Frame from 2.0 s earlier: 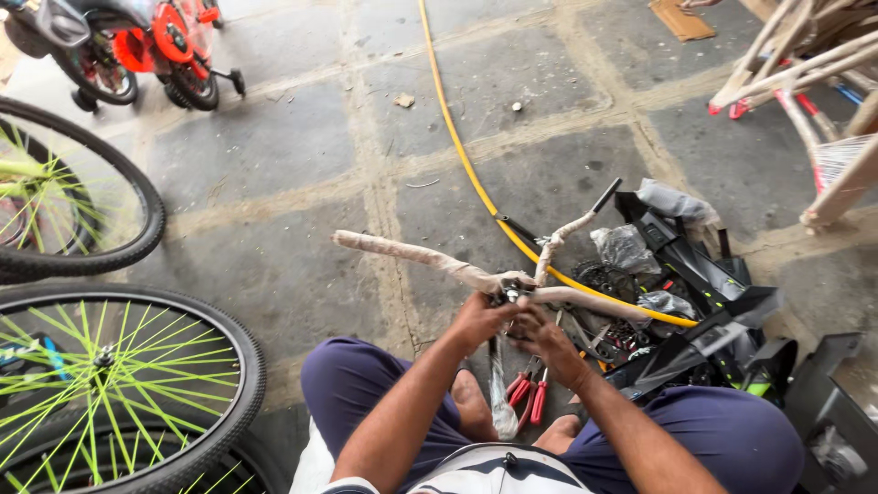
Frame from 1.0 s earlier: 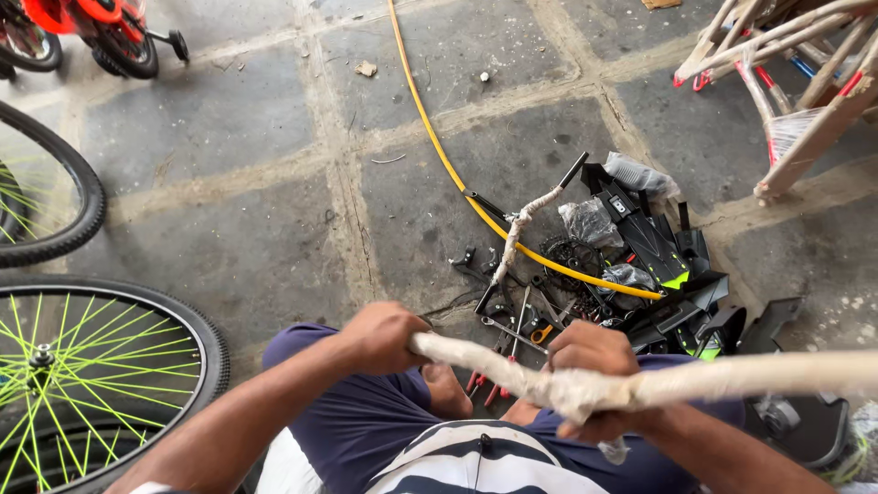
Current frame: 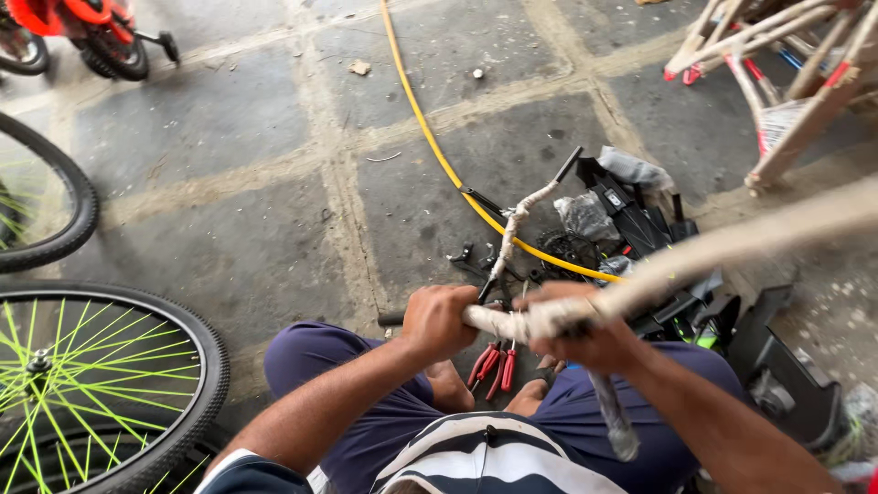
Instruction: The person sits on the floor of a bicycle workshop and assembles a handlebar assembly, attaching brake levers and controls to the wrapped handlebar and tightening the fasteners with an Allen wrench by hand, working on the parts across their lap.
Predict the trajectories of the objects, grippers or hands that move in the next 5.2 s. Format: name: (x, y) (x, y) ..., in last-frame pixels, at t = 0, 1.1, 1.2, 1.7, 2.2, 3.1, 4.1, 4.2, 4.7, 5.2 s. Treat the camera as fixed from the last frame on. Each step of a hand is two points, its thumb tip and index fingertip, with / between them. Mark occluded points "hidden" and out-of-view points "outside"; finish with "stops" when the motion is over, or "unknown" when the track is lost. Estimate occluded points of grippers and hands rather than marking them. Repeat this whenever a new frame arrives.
paper-wrapped black handlebar with stem: (560, 318) (511, 293) (519, 289) (547, 280) (554, 274) (517, 300) (486, 326) (476, 322) (487, 301) (487, 299)
clear plastic wrap: (613, 412) (684, 301) (685, 312) (672, 354) (725, 271) (636, 237) (594, 303) (565, 312) (547, 300) (532, 289)
scrap of wrapping paper: hidden hidden hidden hidden hidden hidden (409, 244) (419, 255) (280, 438) hidden
left hand: (482, 320)/(470, 311) (329, 12)/outside outside (542, 61)/(535, 79) (522, 137)/(515, 157) (281, 66)/(302, 75) (398, 247)/(401, 248) (423, 271)/(425, 267) (297, 443)/(298, 463) outside
right hand: (540, 346)/(527, 303) (571, 241)/(555, 259) (574, 244)/(560, 263) (608, 262)/(598, 273) (615, 225)/(606, 243) (554, 234)/(540, 259) (499, 276)/(507, 285) (485, 275)/(499, 286) (502, 256)/(511, 265) (496, 252)/(508, 262)

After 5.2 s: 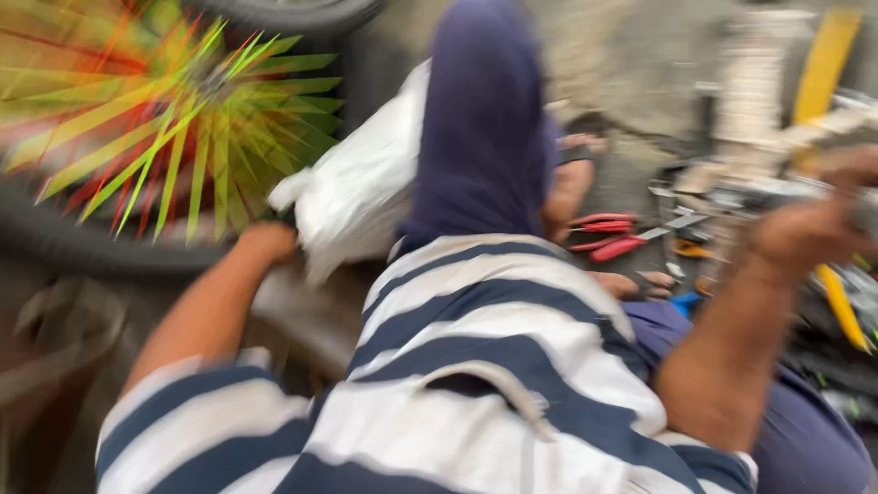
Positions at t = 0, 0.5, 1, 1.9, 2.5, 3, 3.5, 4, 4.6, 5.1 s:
paper-wrapped black handlebar with stem: (741, 181) (745, 155) (793, 160) outside (856, 240) (826, 248) (837, 248) (843, 238) (841, 243) (840, 231)
clear plastic wrap: (821, 232) (812, 202) (818, 78) (866, 46) (777, 192) (742, 201) (700, 186) (699, 142) (716, 161) (822, 190)
left hand: (302, 256)/(287, 248) (503, 106)/(502, 42) (830, 67)/(832, 47) (871, 74)/outside (747, 172)/(808, 142) (774, 107)/(774, 95) (727, 171)/(716, 166) (730, 45)/(730, 63) (730, 144)/(720, 130) (833, 166)/(829, 170)
right hand: (859, 140)/(842, 169) (813, 118)/(805, 151) (706, 198)/(780, 192) outside outside outside outside outside outside outside

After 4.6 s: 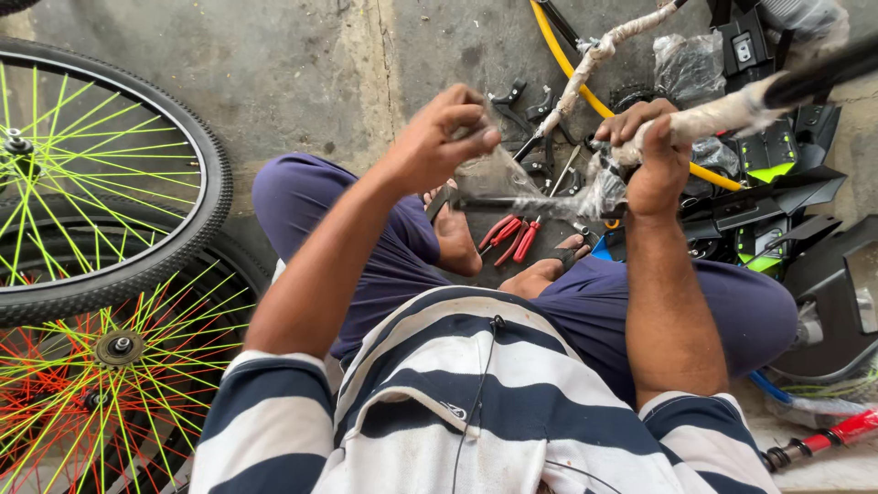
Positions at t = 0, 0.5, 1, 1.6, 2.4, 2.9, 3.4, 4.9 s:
paper-wrapped black handlebar with stem: (610, 162) (605, 155) (614, 165) (622, 155) (664, 144) (660, 139) (657, 134) (536, 172)
clear plastic wrap: (497, 165) (549, 152) (581, 200) (601, 172) (465, 272) (268, 243) hidden hidden
left hand: (493, 150)/(483, 144) (537, 136)/(543, 137) (545, 180)/(556, 176) (593, 211)/(576, 198) (471, 236)/(476, 253) (275, 262)/(267, 257) (281, 440)/(273, 425) (504, 162)/(510, 138)
right hand: (669, 124)/(635, 132) (651, 121)/(626, 130) (673, 137)/(634, 139) (690, 111)/(655, 131) (754, 85)/(724, 103) unknown

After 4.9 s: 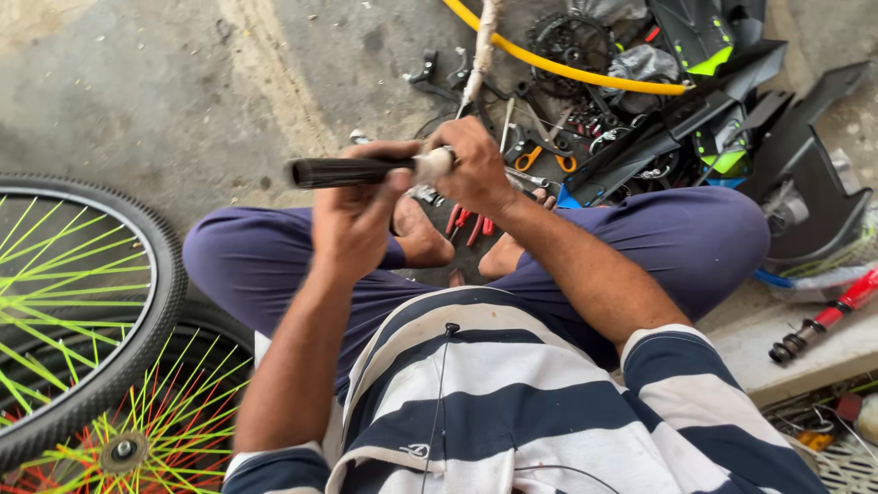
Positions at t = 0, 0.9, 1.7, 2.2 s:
paper-wrapped black handlebar with stem: (442, 162) (313, 64) (292, 105) (292, 106)
black brake lever: (546, 134) (546, 134) (469, 96) (594, 92)
left hand: (396, 170)/(396, 143) (317, 111)/(295, 90) (282, 107)/(269, 90) (170, 155)/(179, 127)
right hand: (419, 174)/(432, 147) (464, 143)/(456, 118) (469, 102)/(473, 87) (565, 88)/(561, 84)

